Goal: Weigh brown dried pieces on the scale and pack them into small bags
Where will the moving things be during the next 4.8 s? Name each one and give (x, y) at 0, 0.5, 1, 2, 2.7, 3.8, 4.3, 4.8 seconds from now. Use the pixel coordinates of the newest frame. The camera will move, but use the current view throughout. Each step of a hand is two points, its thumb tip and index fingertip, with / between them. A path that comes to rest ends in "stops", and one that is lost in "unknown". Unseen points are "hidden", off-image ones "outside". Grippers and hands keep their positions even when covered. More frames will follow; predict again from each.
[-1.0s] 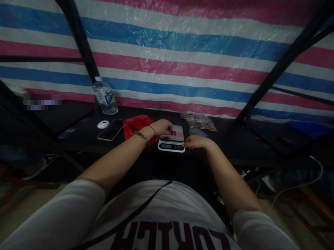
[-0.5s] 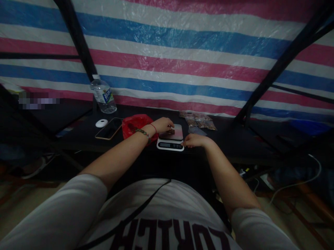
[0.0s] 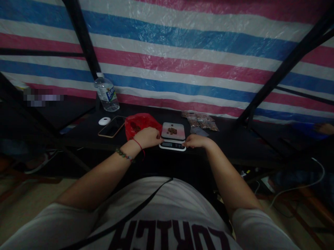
small clear zip bag: (199, 131) (199, 131) (199, 131) (197, 130) (186, 124) (177, 128) (178, 127) (183, 128)
portion of brown dried pieces: (172, 131) (172, 131) (172, 131) (172, 131) (173, 131) (172, 130) (177, 123) hidden
left hand: (164, 139)/(158, 140) (159, 151)/(155, 137) (165, 150)/(157, 146) (163, 134)/(159, 136) (173, 130)/(175, 132) (175, 132)/(175, 131) (177, 121)/(183, 118) (171, 135)/(171, 132)
right hand: (182, 146)/(188, 149) (181, 146)/(187, 150) (181, 146)/(187, 149) (195, 127)/(199, 123) (182, 125)/(183, 119) (177, 133)/(176, 128) (177, 129)/(177, 124) (183, 130)/(182, 124)

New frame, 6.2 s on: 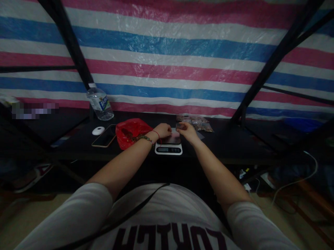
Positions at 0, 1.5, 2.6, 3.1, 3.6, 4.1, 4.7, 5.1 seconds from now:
red plastic bag of dried pieces: (131, 131) (133, 132) (140, 131) (140, 131) (139, 133) (137, 128) (137, 133) (138, 132)
small clear zip bag: (178, 128) (170, 134) stops
left hand: (171, 134)/(171, 134) (133, 151)/(135, 144) (130, 150)/(132, 152) (133, 152)/(136, 148) unknown
right hand: (177, 129)/(179, 123) (142, 139)/(136, 141) (136, 143)/(134, 143) (139, 142)/(135, 142) (141, 138)/(136, 138) (138, 139)/(135, 140) (136, 142)/(133, 141) (136, 142)/(134, 142)

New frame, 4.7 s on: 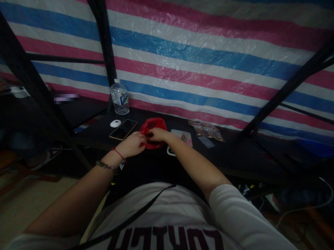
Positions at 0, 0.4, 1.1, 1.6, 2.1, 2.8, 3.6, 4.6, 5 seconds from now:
small clear zip bag: (184, 138) (184, 138) (184, 138) (184, 138) (182, 132) (157, 133) (156, 133) (153, 132) (158, 131)
pinch of brown dried pieces: hidden hidden hidden hidden (157, 135) (153, 134) (151, 132) (151, 128) hidden
left hand: (145, 145)/(148, 147) (147, 144)/(149, 146) (151, 142)/(152, 142) (150, 132)/(153, 132) (158, 140)/(156, 137) (153, 139)/(150, 137) (154, 135)/(153, 133) (147, 125)/(154, 123) (149, 129)/(154, 126)
right hand: (150, 139)/(147, 138) (149, 139)/(147, 139) (153, 136)/(150, 137) (171, 125)/(170, 121) (176, 136)/(174, 129) (158, 134)/(158, 134) (155, 137)/(154, 135) (152, 134)/(153, 128) (157, 133)/(159, 126)

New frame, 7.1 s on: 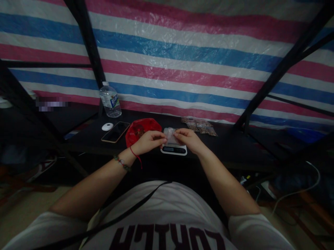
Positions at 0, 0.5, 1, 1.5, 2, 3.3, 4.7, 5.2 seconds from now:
small clear zip bag: (179, 132) (179, 132) (179, 132) (179, 132) (179, 132) (191, 127) (176, 132) (176, 132)
small clear zip bag: (170, 135) (170, 132) (166, 139) (166, 140) (155, 128) (160, 125) (164, 135) (165, 140)
left hand: (168, 142)/(167, 143) (165, 134)/(163, 136) (168, 138)/(167, 141) (168, 137)/(166, 141) (157, 130)/(155, 132) (158, 129)/(155, 130) (164, 136)/(160, 133) (166, 138)/(162, 135)
right hand: (174, 135)/(175, 139) (176, 131)/(175, 128) (165, 141)/(162, 135) (166, 139)/(162, 137) (177, 136)/(178, 127) (188, 130)/(190, 123) (166, 140)/(164, 134) (164, 140)/(162, 137)

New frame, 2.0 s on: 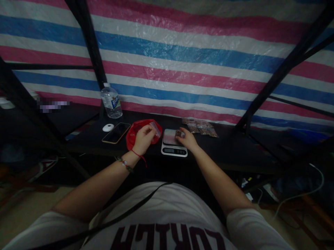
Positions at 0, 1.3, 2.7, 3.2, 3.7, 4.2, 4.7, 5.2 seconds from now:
small clear zip bag: (180, 133) (191, 129) (176, 134) stops
small clear zip bag: (155, 129) (161, 126) (164, 136) (165, 141) (166, 141) (166, 141) (168, 143) (132, 120)
left hand: (157, 131)/(155, 134) (158, 130)/(155, 131) (164, 137)/(160, 134) (167, 139)/(162, 136) (165, 143)/(163, 139) (164, 144)/(162, 139) (169, 153)/(172, 138) (140, 123)/(136, 117)
right hand: (178, 137)/(178, 128) (188, 131)/(190, 124) (166, 142)/(164, 135) (164, 141)/(162, 138) (168, 142)/(168, 145) (172, 141)/(168, 141) (168, 148)/(167, 146) (152, 135)/(148, 136)

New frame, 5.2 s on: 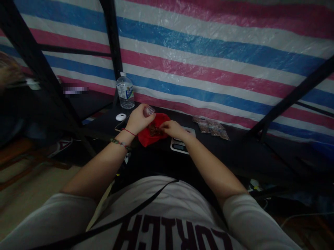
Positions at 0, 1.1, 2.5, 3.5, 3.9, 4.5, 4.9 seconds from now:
red plastic bag of dried pieces: (154, 131) (157, 131) (158, 130) (161, 129) stops
small clear zip bag: (149, 111) (147, 118) (147, 120) (146, 119) (146, 119) (145, 119) (160, 119)
left hand: (154, 115)/(150, 108) (151, 122)/(147, 121) (151, 123)/(147, 121) (151, 123)/(146, 121) (151, 123)/(146, 121) (151, 123)/(145, 120) (166, 125)/(159, 111)
right hand: (164, 129)/(160, 129) (162, 133)/(160, 133) (177, 123)/(174, 122) (190, 131)/(187, 130) (190, 134)/(187, 131) (191, 130)/(191, 123) (198, 126)/(193, 123)

